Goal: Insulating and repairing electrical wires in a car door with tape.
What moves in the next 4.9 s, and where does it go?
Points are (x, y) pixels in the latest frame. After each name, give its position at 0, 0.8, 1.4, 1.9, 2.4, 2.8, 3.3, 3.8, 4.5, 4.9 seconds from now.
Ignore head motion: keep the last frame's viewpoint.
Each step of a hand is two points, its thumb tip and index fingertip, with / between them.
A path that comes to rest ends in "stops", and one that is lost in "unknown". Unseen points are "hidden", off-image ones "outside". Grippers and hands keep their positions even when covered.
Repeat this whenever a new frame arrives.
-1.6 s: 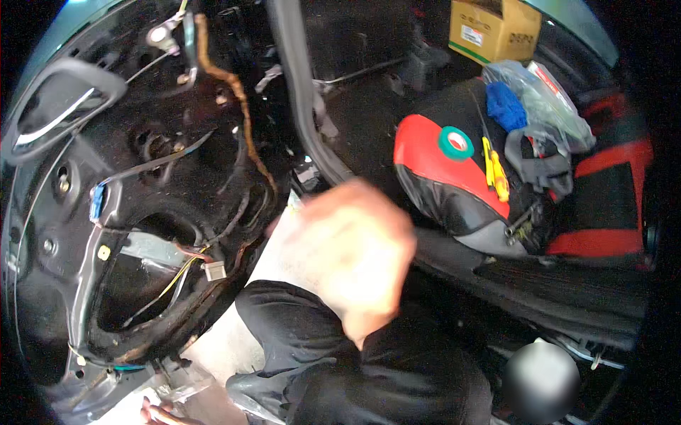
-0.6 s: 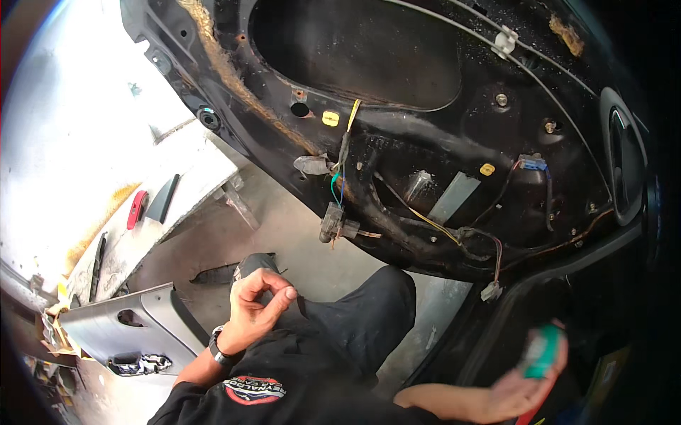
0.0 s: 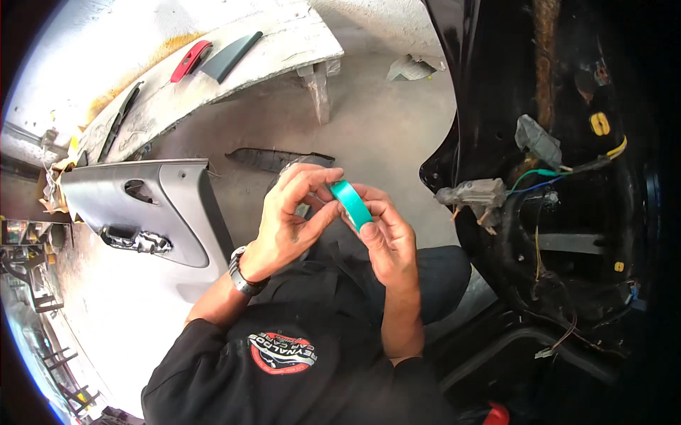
green electrical tape roll: (350, 205) (351, 216) (333, 218) (335, 220) (328, 218) (326, 215) (310, 220) (312, 212) (313, 228) (354, 205)
left hand: (337, 207)/(339, 177) (325, 210)/(319, 213) (297, 193)/(294, 197) (297, 199)/(286, 200) (289, 213)/(280, 215) (263, 200)/(255, 194) (271, 210)/(270, 206) (262, 218)/(256, 203) (282, 199)/(282, 193) (335, 193)/(334, 188)
right hand: (363, 225)/(352, 210) (337, 237)/(353, 216) (316, 218)/(327, 213) (321, 225)/(328, 218) (313, 216)/(318, 215) (310, 224)/(320, 213) (301, 226)/(307, 222) (302, 225)/(312, 216) (308, 229)/(308, 224) (339, 212)/(346, 213)

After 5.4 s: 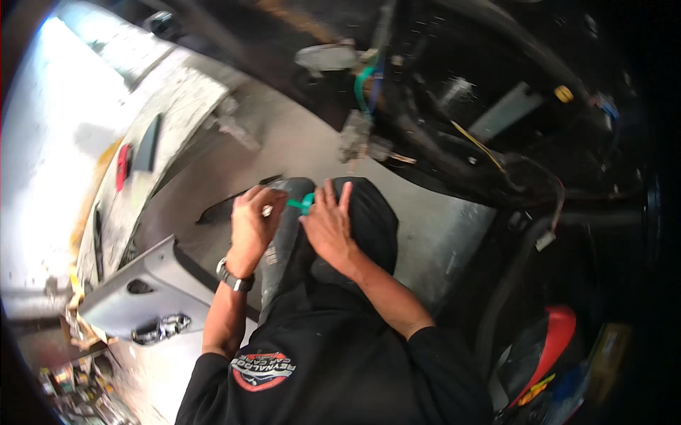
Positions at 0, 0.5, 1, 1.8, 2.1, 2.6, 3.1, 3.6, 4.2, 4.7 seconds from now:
green electrical tape roll: (310, 204) (300, 208) (300, 204) (301, 201) (300, 203) (295, 208) (303, 205) stops
yellow utility knife: hidden (543, 378) (543, 378) (543, 378) (535, 382) (549, 384) (487, 356) (310, 248) (314, 240) (312, 223)
left hand: (283, 202)/(283, 198) (262, 188)/(260, 187) (264, 185)/(261, 184) (263, 183)/(260, 182) (260, 185)/(257, 184) (274, 189)/(270, 187) (285, 186)/(283, 183) (289, 189)/(285, 188) (288, 193)/(284, 191) (280, 195)/(277, 192)
right hand: (301, 222)/(312, 207) (448, 380)/(463, 367) (574, 369)/(569, 381) (540, 364)/(537, 375) (534, 372)/(532, 380) (601, 342)/(600, 345) unknown

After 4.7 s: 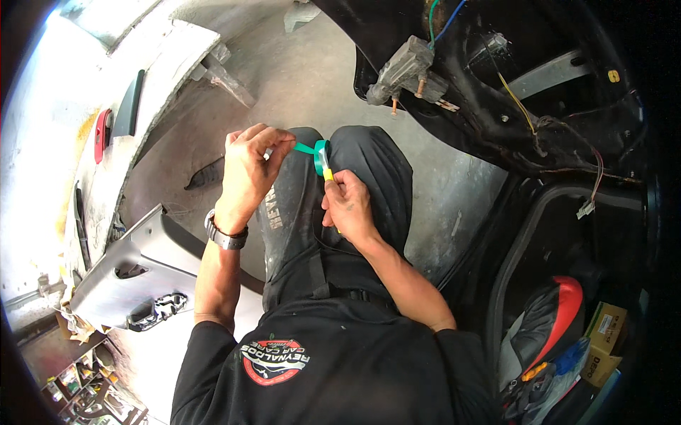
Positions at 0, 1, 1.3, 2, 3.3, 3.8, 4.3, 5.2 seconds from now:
green electrical tape roll: (321, 157) (315, 148) (318, 150) (317, 181) (563, 333) (568, 336) stops
yellow utility knife: (329, 177) (313, 155) (314, 158) (340, 181) (562, 325) (563, 334) stops
strip of green tape: hidden hidden hidden hidden (239, 158) (356, 166) (323, 173) (430, 151)
left hand: (293, 144)/(289, 141) (246, 126)/(244, 123) (253, 122)/(250, 120) (252, 137)/(252, 139) (244, 135)/(242, 132) (333, 148)/(325, 145) (307, 161)/(301, 160) (361, 87)/(345, 33)
right hand: (328, 181)/(327, 186) (304, 158)/(322, 153) (303, 157)/(317, 163) (315, 185)/(327, 196) (575, 323)/(575, 334) (423, 240)/(447, 163) (344, 192)/(344, 189) (424, 155)/(433, 152)

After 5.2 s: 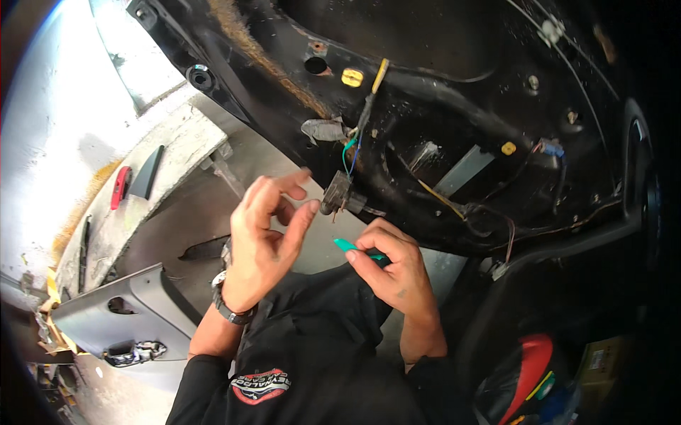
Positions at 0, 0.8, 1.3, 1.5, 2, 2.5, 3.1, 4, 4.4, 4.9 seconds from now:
strip of green tape: (358, 251) (385, 164) (379, 157) (387, 159) (361, 153) (340, 149) (345, 158) (333, 159) (333, 158) (333, 153)
green and blue wires with lock actuator: (350, 154) (348, 159) (352, 161) (350, 161) (332, 151) (333, 151) (331, 154) (322, 158) stops
left hand: (309, 207)/(300, 169) (360, 166)/(362, 160) (365, 170)/(365, 163) (367, 170)/(365, 166) (345, 150)/(348, 165) (321, 145)/(325, 161) (327, 150)/(325, 164) (307, 162)/(309, 150) (309, 161)/(305, 149) (310, 165)/(301, 142)
right hand: (353, 254)/(360, 252) (381, 166)/(397, 173) (377, 156)/(391, 167) (377, 154)/(392, 168) (360, 148)/(371, 166) (344, 154)/(365, 160) (353, 162)/(361, 147) (337, 160)/(341, 165) (333, 159)/(339, 161) (321, 151)/(324, 148)

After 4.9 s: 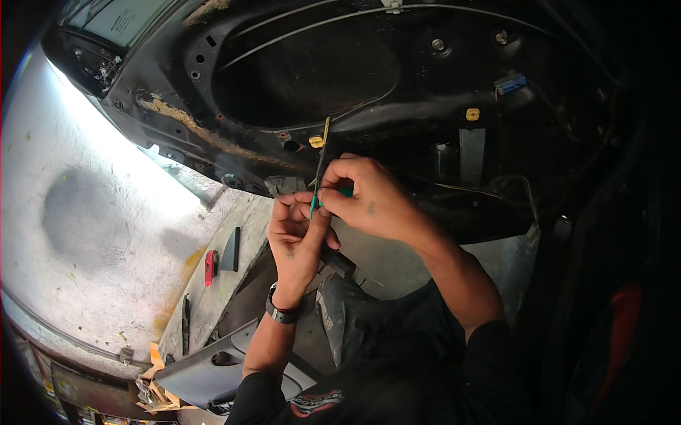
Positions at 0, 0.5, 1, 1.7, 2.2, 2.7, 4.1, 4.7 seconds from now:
strip of green tape: (338, 194) (334, 204) (338, 199) (332, 198) (333, 197) (338, 197) (347, 207) (370, 202)
green and blue wires with lock actuator: (316, 203) (317, 206) (317, 204) (324, 202) (330, 201) (334, 203) (338, 203) (341, 203)
left hand: (324, 209)/(314, 196) (322, 210)/(324, 202) (323, 204)/(325, 205) (328, 210)/(325, 203) (332, 211)/(334, 209) (337, 213)/(339, 208) (337, 214)/(346, 205) (334, 212)/(347, 210)
right hand: (328, 196)/(332, 193) (331, 195)/(337, 196) (337, 197)/(343, 191) (335, 206)/(334, 204) (338, 204)/(339, 203) (337, 199)/(340, 201) (339, 215)/(348, 204) (351, 205)/(352, 195)

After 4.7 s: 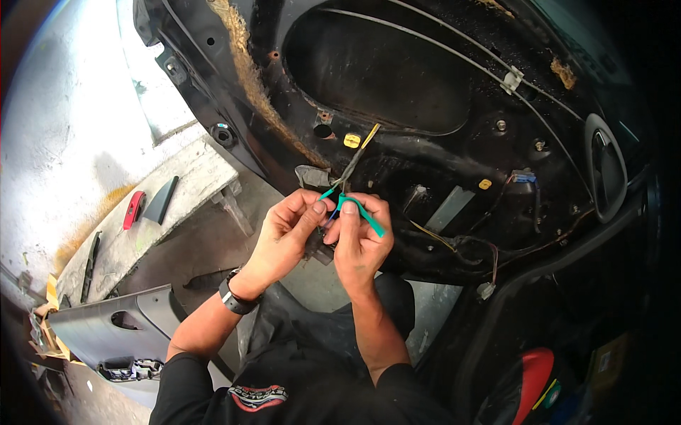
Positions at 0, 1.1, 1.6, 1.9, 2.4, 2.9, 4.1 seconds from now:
strip of green tape: (361, 212) (362, 213) (358, 214) (358, 212) (356, 209) (349, 199) (345, 209)
green and blue wires with lock actuator: (331, 202) (330, 200) (322, 199) (324, 200) (320, 199) (318, 198) (332, 202)
left hand: (322, 208)/(332, 210) (336, 200)/(337, 208) (329, 193)/(329, 207) (324, 198)/(330, 202) (324, 197)/(326, 203) (320, 200)/(325, 202) (322, 207)/(317, 195)
right hand: (341, 208)/(345, 199) (348, 205)/(350, 210) (349, 207)/(349, 214) (345, 205)/(347, 213) (333, 201)/(336, 206) (358, 211)/(375, 197) (334, 223)/(342, 207)

